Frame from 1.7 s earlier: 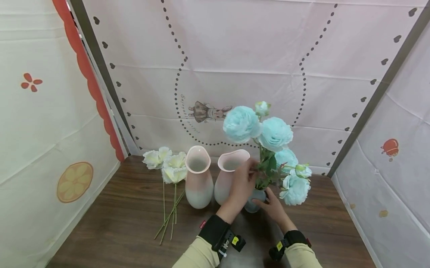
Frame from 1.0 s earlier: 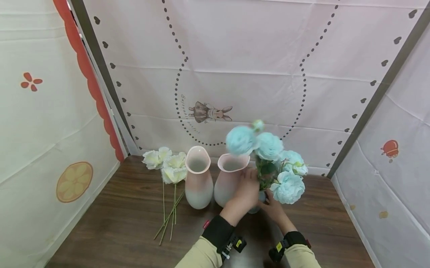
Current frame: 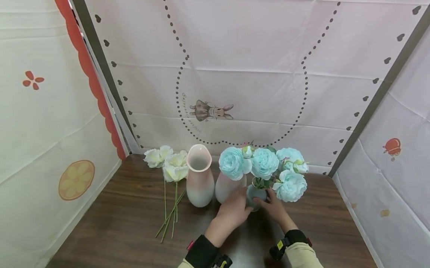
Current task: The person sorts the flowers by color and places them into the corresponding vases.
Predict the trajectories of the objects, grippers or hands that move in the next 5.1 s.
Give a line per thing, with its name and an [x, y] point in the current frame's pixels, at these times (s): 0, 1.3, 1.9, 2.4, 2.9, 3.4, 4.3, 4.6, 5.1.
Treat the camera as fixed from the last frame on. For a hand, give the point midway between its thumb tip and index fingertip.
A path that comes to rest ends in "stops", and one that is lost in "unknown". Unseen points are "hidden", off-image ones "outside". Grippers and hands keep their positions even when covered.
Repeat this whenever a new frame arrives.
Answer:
white iris flower: [159, 157] [159, 157] [159, 157] [159, 157] [159, 157] [159, 157] [153, 157] [154, 152] [154, 140]
left hand: [241, 197] [206, 212] [183, 208] [167, 201] [158, 193] [156, 190] [154, 186] [151, 182] [149, 174]

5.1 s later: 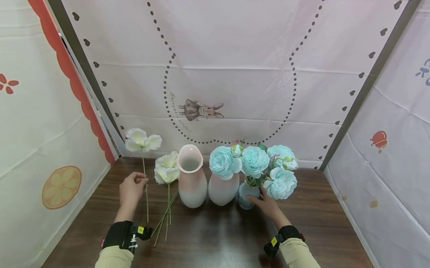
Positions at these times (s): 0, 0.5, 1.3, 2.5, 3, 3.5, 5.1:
white iris flower: [142, 142] [144, 129] [153, 132] [157, 152] [162, 147] [177, 120] [213, 128]
left hand: [139, 177] [139, 169] [143, 169] [151, 168] [160, 162] [174, 150] [201, 162]

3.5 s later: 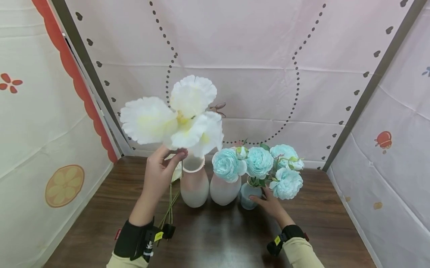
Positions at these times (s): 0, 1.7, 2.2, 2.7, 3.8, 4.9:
white iris flower: [179, 121] [216, 128] [210, 148] [205, 166] [206, 162] [206, 162]
left hand: [177, 151] [204, 163] unknown

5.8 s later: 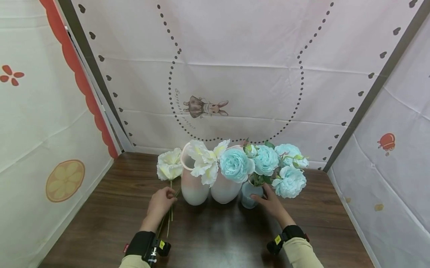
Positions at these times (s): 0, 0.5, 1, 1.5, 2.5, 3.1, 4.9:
yellow iris flower: hidden hidden hidden hidden [179, 165] [174, 160] [169, 175]
left hand: [168, 195] [167, 197] [164, 198] [164, 199] [163, 196] [162, 192] [158, 180]

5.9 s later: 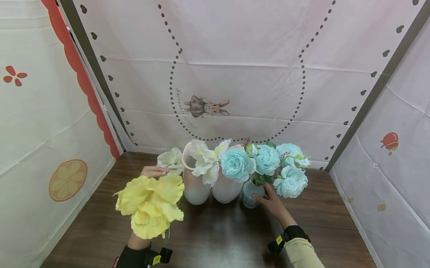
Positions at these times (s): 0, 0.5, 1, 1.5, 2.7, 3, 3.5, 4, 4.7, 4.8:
yellow iris flower: [150, 204] [163, 229] hidden hidden [184, 157] stops

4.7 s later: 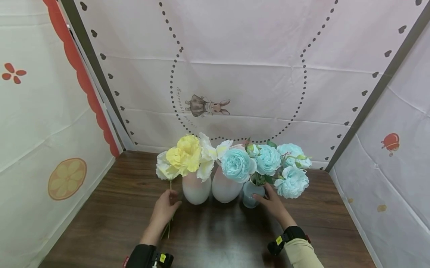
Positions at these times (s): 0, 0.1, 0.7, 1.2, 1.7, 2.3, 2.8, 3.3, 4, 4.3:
yellow iris flower: hidden hidden hidden hidden hidden [177, 135] [163, 127] [160, 133] [159, 233] [166, 231]
left hand: [171, 197] [171, 197] [170, 198] [171, 198] [169, 194] [167, 188] [162, 185] [162, 184] [168, 184] [170, 183]

